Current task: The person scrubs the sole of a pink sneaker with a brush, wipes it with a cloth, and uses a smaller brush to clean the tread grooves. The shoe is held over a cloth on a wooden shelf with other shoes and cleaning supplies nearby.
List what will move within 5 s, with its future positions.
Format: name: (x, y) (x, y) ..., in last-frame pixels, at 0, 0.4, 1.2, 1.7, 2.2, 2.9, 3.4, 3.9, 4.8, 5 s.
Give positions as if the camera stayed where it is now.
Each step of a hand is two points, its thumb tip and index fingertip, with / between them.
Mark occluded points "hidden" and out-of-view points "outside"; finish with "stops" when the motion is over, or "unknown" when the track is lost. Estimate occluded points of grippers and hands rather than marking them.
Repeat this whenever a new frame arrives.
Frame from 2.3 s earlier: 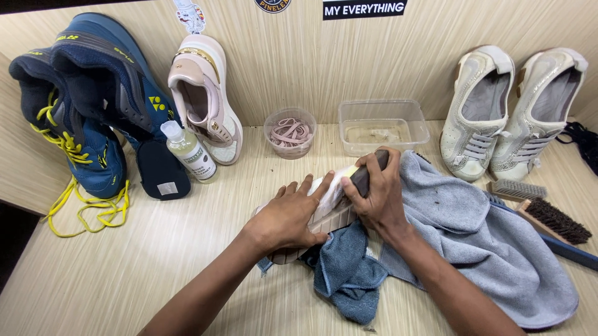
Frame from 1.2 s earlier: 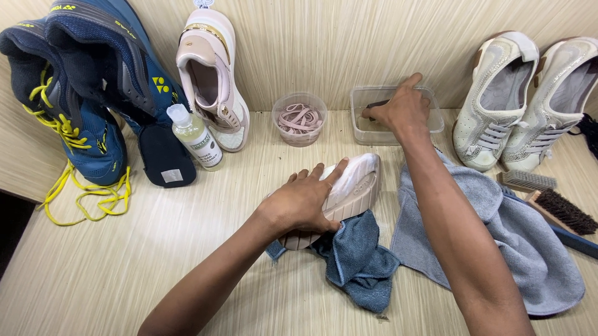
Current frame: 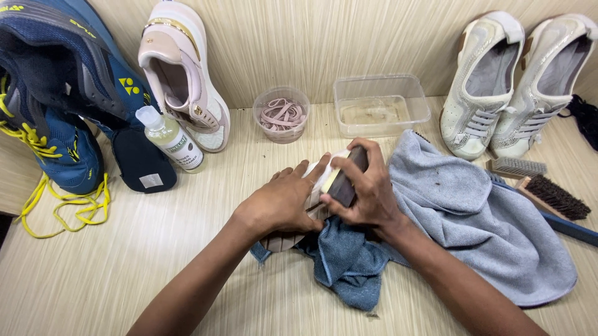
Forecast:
pink and white sneaker: (310, 202) (315, 199) (311, 201) (316, 200) (316, 199) (316, 197) (313, 200) (310, 192) (298, 185) (308, 189)
dark scrub brush with pale yellow bristles: (344, 177) (353, 166) (343, 177) (357, 159) (368, 156) (372, 152) (348, 172) (390, 155) hidden hidden
dark blue microfiber cloth: (347, 261) (347, 261) (347, 261) (347, 261) (347, 261) (347, 261) (347, 261) (347, 261) (349, 206) (352, 207)
left hand: (319, 229)/(325, 155) (321, 228)/(327, 157) (318, 232)/(326, 156) (320, 230)/(328, 155) (313, 242)/(327, 158) (308, 242)/(326, 158) (308, 240)/(328, 156) (295, 231)/(318, 156) (280, 221)/(308, 147) (297, 231)/(319, 151)
right hand: (320, 200)/(332, 162) (333, 174)/(359, 147) (318, 196)/(335, 166) (331, 171)/(350, 152) (344, 161)/(363, 147) (348, 152)/(368, 143) (323, 190)/(340, 162) (420, 142)/(392, 147) (358, 160)/(368, 140) (365, 146)/(365, 142)

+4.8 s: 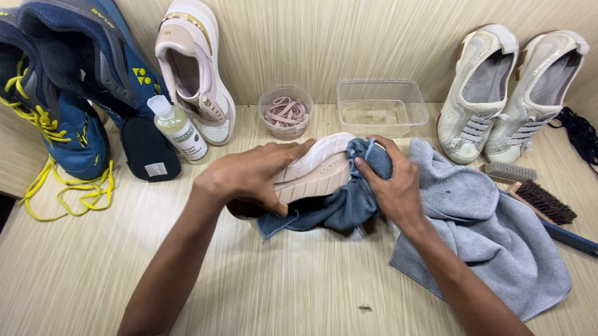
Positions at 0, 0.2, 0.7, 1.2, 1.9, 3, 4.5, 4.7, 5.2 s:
pink and white sneaker: (299, 177) (308, 183) (307, 186) (311, 189) (311, 194) (302, 188) (307, 188) stops
dark blue microfiber cloth: (348, 198) (351, 200) (339, 205) (327, 202) (341, 203) (317, 205) (325, 210) (340, 209) (322, 208)
left hand: (281, 211)/(309, 142) (296, 222)/(320, 147) (299, 221)/(322, 148) (295, 225)/(327, 155) (299, 229)/(327, 157) (297, 225)/(323, 161) (301, 225)/(313, 152) (299, 229)/(311, 163) (301, 228)/(312, 152)
right hand: (357, 155)/(367, 136) (364, 143)/(364, 139) (348, 156)/(351, 149) (331, 201)/(317, 186) (339, 167)/(337, 155) (331, 199)/(312, 169) (329, 199)/(328, 175) (340, 171)/(343, 154) (321, 210)/(309, 187)

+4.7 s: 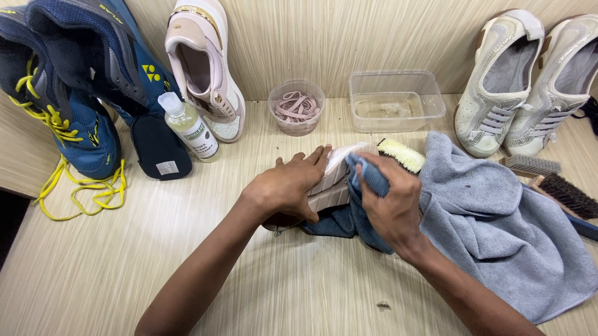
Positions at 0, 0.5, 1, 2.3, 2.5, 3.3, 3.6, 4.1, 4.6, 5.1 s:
pink and white sneaker: (321, 185) (323, 185) (326, 186) (323, 185) (324, 184) (320, 184) (319, 184) (320, 184) (332, 177) (332, 173)
dark blue microfiber cloth: (357, 207) (335, 206) (365, 202) (366, 202) (366, 207) (345, 206) (348, 218) (354, 226) stops
light grey microfiber towel: (500, 224) (500, 224) (500, 224) (500, 224) (500, 224) (500, 224) (500, 224) (500, 224) (511, 242) (488, 244)
small black detailing brush: hidden hidden hidden hidden hidden hidden hidden hidden (452, 162) (437, 145)
left hand: (312, 227)/(323, 159) (314, 226)/(325, 148) (311, 224)/(337, 146) (311, 224)/(329, 148) (311, 225)/(328, 148) (312, 224)/(332, 146) (312, 224)/(332, 144) (312, 218)/(330, 148) (310, 209)/(330, 148) (315, 198)/(337, 138)
right hand: (355, 167)/(358, 150) (334, 208)/(322, 185) (376, 157)/(377, 136) (375, 158)/(372, 137) (366, 169)/(368, 149) (356, 225)/(333, 189) (342, 209)/(339, 186) (363, 210)/(336, 191) (387, 195)/(407, 182) (438, 155)/(444, 157)

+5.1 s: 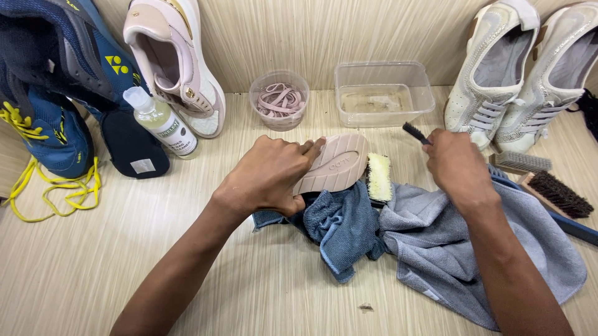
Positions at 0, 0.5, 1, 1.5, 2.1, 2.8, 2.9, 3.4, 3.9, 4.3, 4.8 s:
pink and white sneaker: (316, 173) (314, 173) (313, 173) (316, 172) (316, 171) (314, 172) (312, 170) (303, 170) (307, 169) (305, 162) (328, 154)
small black detailing brush: (426, 142) (378, 142) (376, 139) (400, 117) (373, 155) (383, 165) (416, 151) (386, 164) (355, 171) (348, 161) (406, 84)
left hand: (298, 198)/(321, 135) (297, 199)/(329, 141) (297, 200)/(328, 140) (295, 196)/(328, 140) (295, 198)/(327, 140) (297, 202)/(329, 141) (288, 205)/(324, 143) (304, 146)/(312, 149) (301, 142)/(300, 160) (274, 207)/(282, 133) (317, 192)/(297, 140)
right hand: (427, 151)/(434, 153) (345, 162)/(342, 160) (353, 162)/(340, 162) (368, 133)/(370, 140) (344, 174)/(343, 170) (355, 177)/(350, 166) (386, 163)/(385, 154) (350, 170)/(355, 168) (327, 172)/(331, 167) (322, 163)/(334, 161) (390, 95)/(389, 82)

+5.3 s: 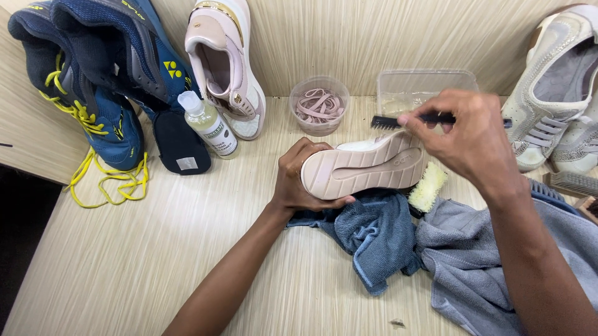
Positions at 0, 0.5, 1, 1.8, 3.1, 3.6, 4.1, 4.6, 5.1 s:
small black detailing brush: (439, 120) (402, 171) (407, 167) (403, 169) (350, 257) (345, 217) (396, 136) (386, 129) (389, 132)
left hand: (353, 201)/(331, 151) (356, 209)/(336, 158) (353, 204)/(341, 155) (352, 205)/(340, 155) (350, 203)/(340, 159) (344, 201)/(340, 160) (352, 204)/(343, 159) (355, 212)/(342, 161) (356, 213)/(343, 162)
right hand: (401, 120)/(413, 114) (366, 178)/(371, 178) (377, 174)/(383, 175) (373, 172)/(378, 175) (330, 275)/(340, 178) (350, 208)/(338, 192) (359, 181)/(389, 149) (341, 190)/(388, 141) (356, 186)/(389, 149)

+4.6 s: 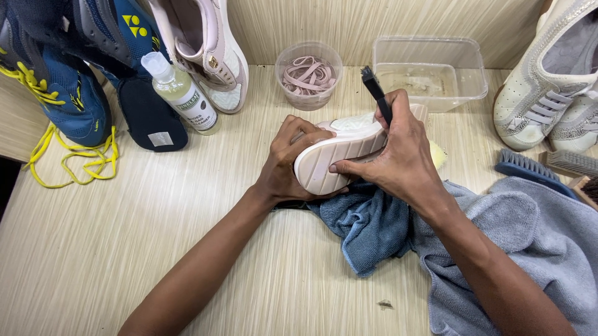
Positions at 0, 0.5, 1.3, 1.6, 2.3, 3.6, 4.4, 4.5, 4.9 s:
small black detailing brush: (381, 101) (384, 105) (397, 100) (404, 99) (397, 176) (393, 172) (375, 145) (371, 145) (362, 161)
right hand: (331, 169)/(383, 115) (347, 165)/(384, 124) (345, 167)/(383, 84) (352, 164)/(400, 113) (368, 181)/(366, 163) (389, 181)/(349, 154) (342, 161)/(376, 134) (341, 157)/(373, 135) (358, 146)/(358, 139)

